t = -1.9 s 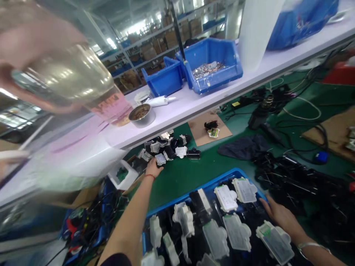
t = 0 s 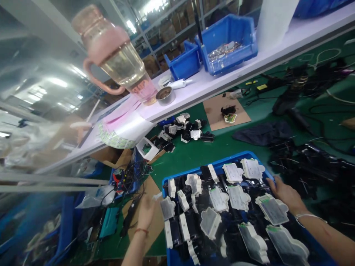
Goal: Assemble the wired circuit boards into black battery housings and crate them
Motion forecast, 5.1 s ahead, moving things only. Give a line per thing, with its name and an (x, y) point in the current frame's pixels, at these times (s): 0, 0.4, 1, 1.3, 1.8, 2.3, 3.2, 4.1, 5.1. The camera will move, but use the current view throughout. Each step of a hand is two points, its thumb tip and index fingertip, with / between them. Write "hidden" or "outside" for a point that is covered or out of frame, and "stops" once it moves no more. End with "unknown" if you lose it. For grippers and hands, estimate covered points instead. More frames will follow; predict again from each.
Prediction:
black battery housing with white lid: hidden (170, 145) (179, 161) (204, 209) (203, 200) stops
black battery housing with white lid: (207, 137) (207, 137) (207, 137) (207, 137) (207, 137) (211, 137) (225, 180) stops
black battery housing with white lid: (195, 134) (195, 134) (195, 134) (195, 134) (195, 134) (195, 134) (195, 134) (259, 175) (259, 179)
black battery housing with white lid: hidden hidden hidden hidden hidden hidden (190, 136) (190, 136) (192, 128)
left hand: (158, 198)/(153, 192) (174, 150)/(169, 141) (176, 158)/(173, 152) (197, 203)/(195, 187) (199, 153)/(199, 149) (213, 139)/(212, 132) (207, 153)/(208, 149) (260, 179)/(263, 162) (195, 136)/(189, 131)

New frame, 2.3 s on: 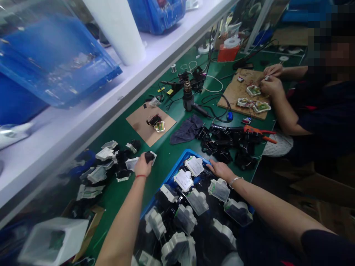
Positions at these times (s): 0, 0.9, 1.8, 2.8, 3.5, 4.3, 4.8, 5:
black battery housing with white lid: (150, 157) (181, 201) stops
black battery housing with white lid: (132, 164) (132, 164) (200, 179) (202, 177) stops
black battery housing with white lid: hidden (121, 177) (121, 177) (121, 163) (223, 221) (215, 214) stops
black battery housing with white lid: (133, 146) (133, 146) (133, 146) (133, 146) (133, 146) (132, 148) (137, 152) (151, 188)
left hand: (151, 161)/(147, 153) (150, 186)/(150, 180) (201, 189)/(195, 169) (130, 169)/(120, 168) (214, 226)/(211, 225) (138, 153)/(131, 147) (140, 152)/(131, 150) (149, 187)/(143, 177)

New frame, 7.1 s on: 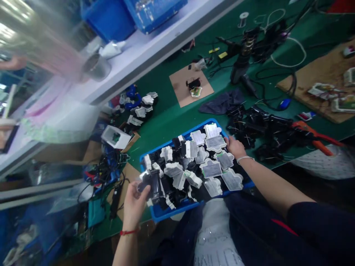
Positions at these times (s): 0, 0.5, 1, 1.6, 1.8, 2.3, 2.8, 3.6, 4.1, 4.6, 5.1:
black battery housing with white lid: (153, 185) (165, 194) (160, 188) (164, 180) (163, 179) hidden hidden hidden hidden hidden hidden
black battery housing with white lid: (140, 112) (140, 112) (140, 112) (140, 112) (140, 112) (140, 111) (141, 130) (145, 183) (145, 179) stops
black battery housing with white lid: hidden hidden hidden hidden hidden hidden hidden (134, 121) (134, 121) (136, 122) (177, 152)
left hand: (149, 185)/(143, 183) (167, 195)/(155, 186) (160, 197)/(152, 184) (164, 188)/(162, 181) (160, 183)/(158, 177) (144, 115)/(140, 107) unknown

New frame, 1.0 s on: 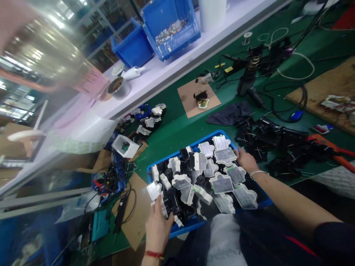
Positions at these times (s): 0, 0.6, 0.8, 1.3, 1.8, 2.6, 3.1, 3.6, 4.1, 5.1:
black battery housing with white lid: (170, 202) (173, 194) (172, 193) hidden hidden hidden hidden hidden hidden hidden
black battery housing with white lid: (149, 123) (149, 123) (149, 123) (150, 122) (151, 140) (153, 195) (154, 191) (154, 191) (154, 191) hidden
black battery housing with white lid: hidden hidden hidden hidden hidden (144, 131) (144, 131) (145, 132) (187, 165) (212, 160)
left hand: (169, 212)/(161, 196) (173, 202)/(170, 194) (168, 197)/(166, 190) (154, 125)/(150, 118) unknown

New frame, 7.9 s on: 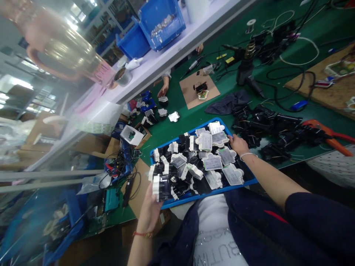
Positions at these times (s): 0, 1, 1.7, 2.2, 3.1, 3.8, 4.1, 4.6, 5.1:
black battery housing with white lid: (161, 188) (183, 157) stops
black battery housing with white lid: (163, 113) (163, 113) (177, 123) (149, 201) (172, 207) (171, 199) (172, 200) (175, 195) (174, 196)
left hand: (156, 193)/(155, 181) (179, 159)/(179, 152) (181, 121)/(176, 119) (147, 203)/(144, 194) (177, 210)/(167, 198) (171, 207)/(167, 194) (169, 206)/(168, 193) (173, 204)/(177, 198) (160, 118)/(160, 117)

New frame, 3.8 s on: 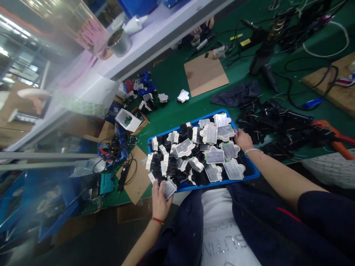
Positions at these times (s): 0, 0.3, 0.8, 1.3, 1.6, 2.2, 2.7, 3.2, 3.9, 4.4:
black battery housing with white lid: (163, 98) (163, 98) (163, 98) (163, 98) (160, 107) (150, 131) (155, 173) stops
black battery housing with white lid: hidden hidden hidden hidden hidden (151, 103) (151, 103) (151, 103) (152, 101) (150, 134)
left hand: (168, 196)/(165, 183) (166, 195)/(165, 183) (170, 194)/(175, 188) (161, 103)/(161, 102) unknown

